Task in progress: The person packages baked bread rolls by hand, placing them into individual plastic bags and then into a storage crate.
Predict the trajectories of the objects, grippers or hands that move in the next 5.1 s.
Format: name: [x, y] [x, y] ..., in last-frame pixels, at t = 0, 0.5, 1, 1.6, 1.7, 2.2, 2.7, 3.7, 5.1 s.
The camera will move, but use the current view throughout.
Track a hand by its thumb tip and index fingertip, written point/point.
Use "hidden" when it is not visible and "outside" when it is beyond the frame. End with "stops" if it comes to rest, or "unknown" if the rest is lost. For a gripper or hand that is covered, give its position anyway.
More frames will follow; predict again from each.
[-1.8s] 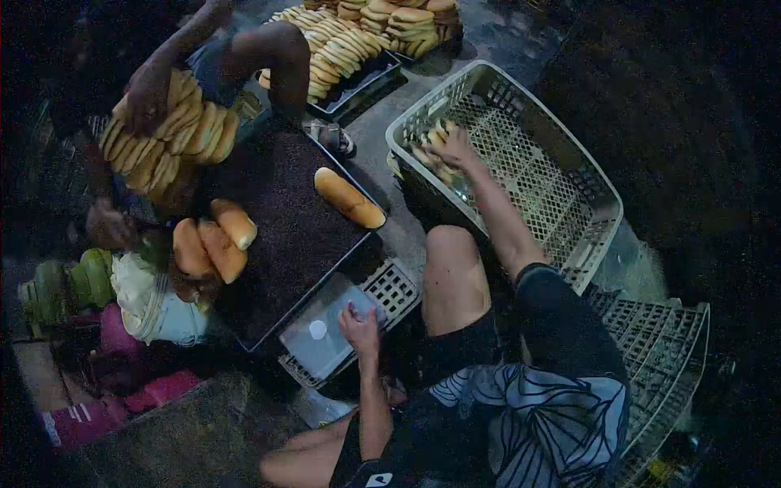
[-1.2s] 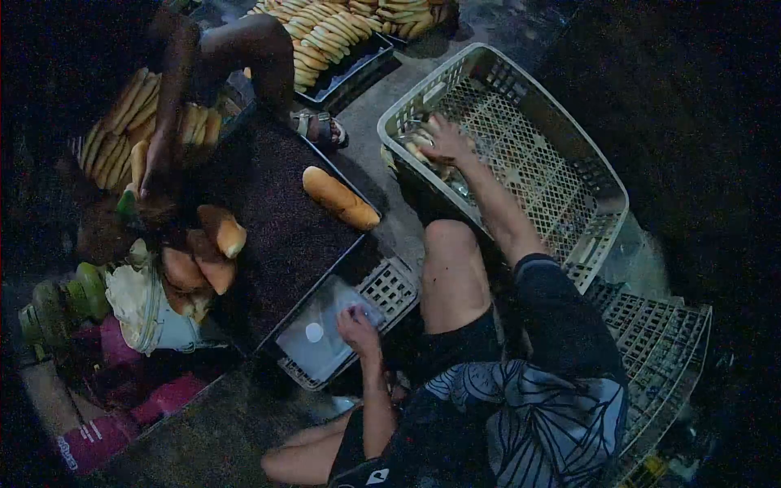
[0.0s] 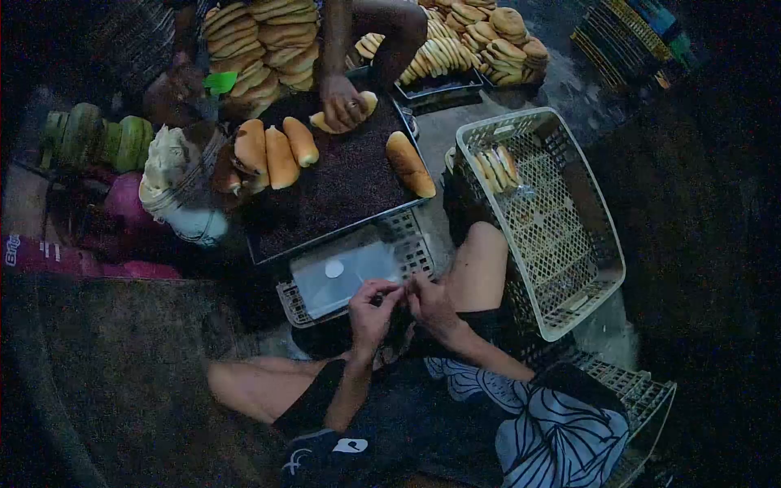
golden bread roll: [410, 165] [410, 165] [439, 180] [374, 277] [365, 297] [347, 304] [321, 268] [517, 156] [519, 162]
clear plastic bag: [376, 271] [318, 258] [270, 263] [273, 259] [281, 260] [314, 284] [333, 274] [518, 155] [519, 162]
clear plastic bag: hidden hidden [337, 279] hidden hidden hidden hidden [352, 266] [367, 306]
left hand: [392, 289]/[390, 285] [321, 259]/[333, 254] [248, 281]/[265, 253] [282, 290]/[278, 251] [285, 295]/[288, 251] [299, 293]/[305, 257] [319, 277]/[322, 252] [382, 270]/[366, 263] [404, 326]/[408, 318]
right hand: [402, 286]/[410, 270] [374, 256]/[367, 241] [441, 207]/[450, 193] [403, 309]/[402, 274] [398, 317]/[395, 284] [376, 333]/[375, 309] [389, 301]/[397, 275] [510, 158]/[528, 144] [406, 324]/[399, 312]

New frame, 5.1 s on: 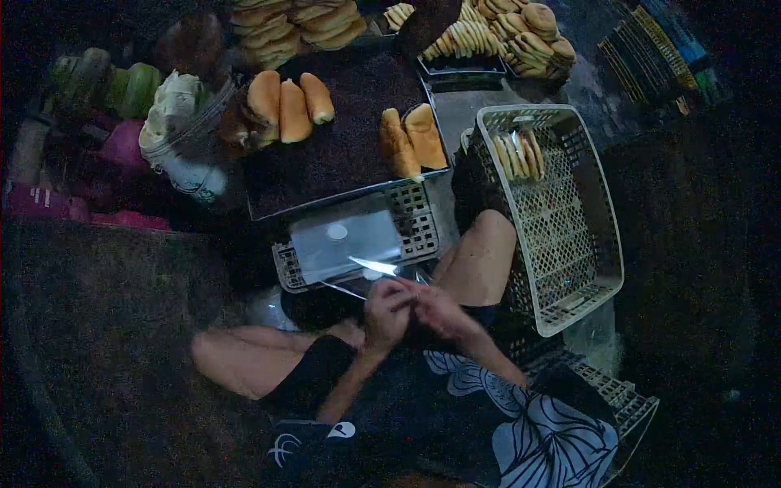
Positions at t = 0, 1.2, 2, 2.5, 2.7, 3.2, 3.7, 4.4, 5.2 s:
golden bread roll: [399, 144] [350, 265] [319, 213] [556, 140] [541, 146] [549, 152] stops
golden bread roll: hidden hidden [399, 129] [399, 129] [399, 129] [399, 129] [399, 129] [359, 233] [327, 220]
clear plastic bag: [370, 274] [273, 238] [312, 215] [556, 140] [541, 146] [549, 152] stops
clear plastic bag: [343, 237] [343, 237] [343, 237] [343, 237] [347, 237] [358, 232] [379, 215] [262, 233] [328, 224]
left hand: [407, 301]/[412, 292] [279, 271]/[290, 227] [357, 247]/[347, 227] [386, 236]/[371, 227] [379, 237]/[370, 235] [377, 261]/[378, 256] [396, 284]/[386, 268] [240, 246]/[259, 218] [332, 250]/[334, 236]
right hand: [409, 298]/[401, 286] [373, 271]/[373, 256] [402, 279]/[420, 238] [550, 150]/[570, 142] [536, 136]/[552, 134] [389, 283]/[393, 272] [408, 228]/[387, 219] [394, 222]/[394, 200] [363, 255]/[371, 234]

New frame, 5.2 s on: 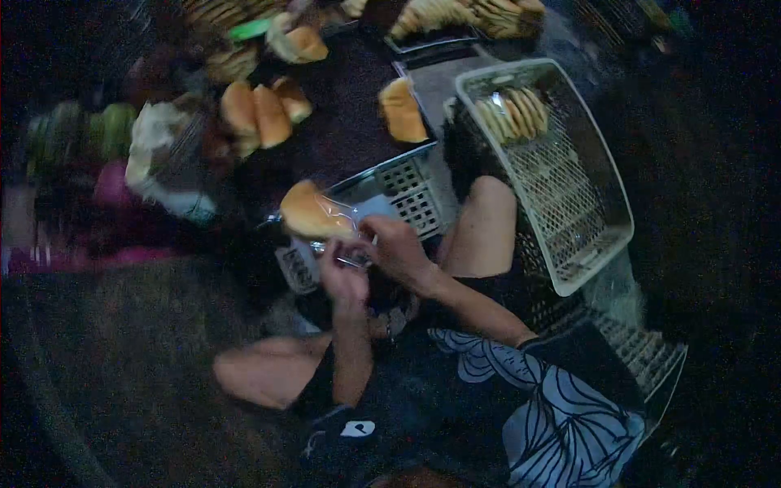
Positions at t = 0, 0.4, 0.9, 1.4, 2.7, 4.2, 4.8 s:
golden bread roll: [320, 215] [497, 128] [538, 103] [546, 102] stops
golden bread roll: [297, 40] [297, 40] [297, 40] [297, 40] [329, 203] [560, 83] [556, 97]
clear plastic bag: [322, 218] [496, 129] [538, 103] [546, 102] stops
clear plastic bag: [340, 234] [340, 234] [344, 232] [358, 217] [256, 227] [559, 84] [556, 97]
left hand: [330, 243]/[331, 229] [486, 192]/[470, 156] [379, 221]/[371, 221] [374, 227]/[382, 226] [235, 245]/[247, 217] [390, 217]/[375, 206] [389, 238]/[383, 228]
right hand: [362, 242]/[365, 220] [491, 156]/[507, 119] [530, 94]/[539, 96] [391, 248]/[388, 240] [375, 198]/[369, 183] [555, 95]/[571, 83] [394, 253]/[392, 238]

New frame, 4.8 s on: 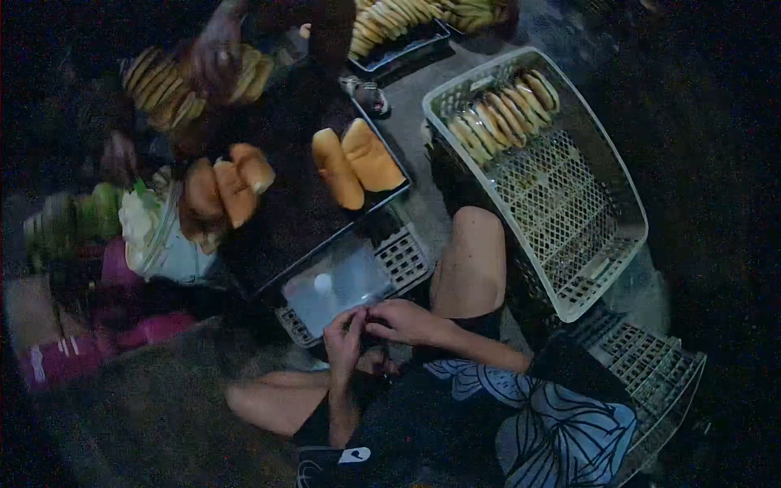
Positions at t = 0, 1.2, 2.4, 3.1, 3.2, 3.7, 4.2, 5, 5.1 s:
golden bread roll: [338, 168] [295, 332] [258, 325] [522, 169] [513, 193] [505, 203] stops
golden bread roll: hidden hidden [335, 174] [335, 174] [335, 174] [335, 174] [335, 174] [301, 293] [294, 314]
clear plastic bag: [338, 285] [242, 326] [257, 320] [522, 168] [513, 193] [505, 203] stops
clear plastic bag: hidden hidden [327, 308] [327, 308] [333, 294] [332, 296] [306, 303] [225, 327] [218, 330]
left hand: [364, 312]/[359, 300] [234, 345]/[238, 320] [250, 351]/[259, 313] [395, 270]/[369, 256] [372, 265]/[351, 264] [353, 298]/[357, 290] [380, 323]/[379, 316] [230, 330]/[238, 300] [234, 333]/[238, 299]
right hand: [370, 327]/[368, 311] [318, 326]/[305, 291] [331, 349]/[305, 345] [519, 193]/[534, 164] [512, 198]/[522, 177] [391, 305]/[386, 295] [380, 289]/[370, 270] [318, 298]/[311, 266] [305, 313]/[301, 271]

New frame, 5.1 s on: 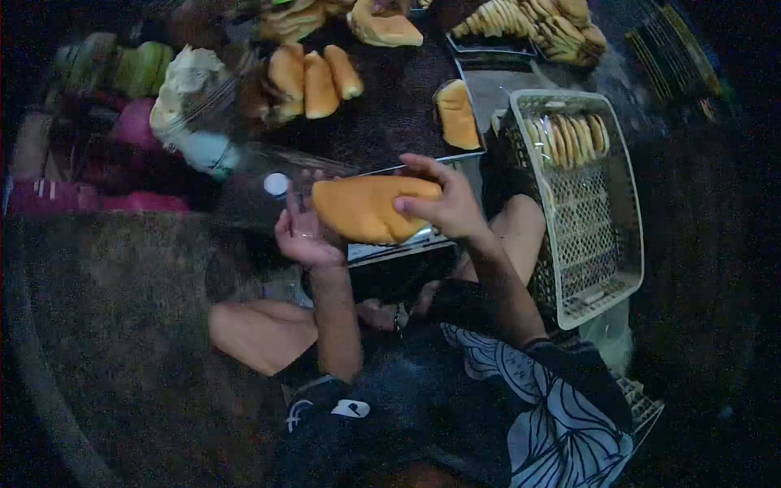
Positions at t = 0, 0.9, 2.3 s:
golden bread roll: [375, 209] [421, 141] [593, 207]
clear plastic bag: [283, 190] [434, 141] [593, 207]
clear plastic bag: [372, 224] [372, 224] [441, 162]
left hand: [281, 212]/[298, 178] [450, 209]/[435, 190] [452, 251]/[443, 234]
right hand: [399, 206]/[403, 168] [473, 207]/[501, 147] [492, 194]/[460, 180]

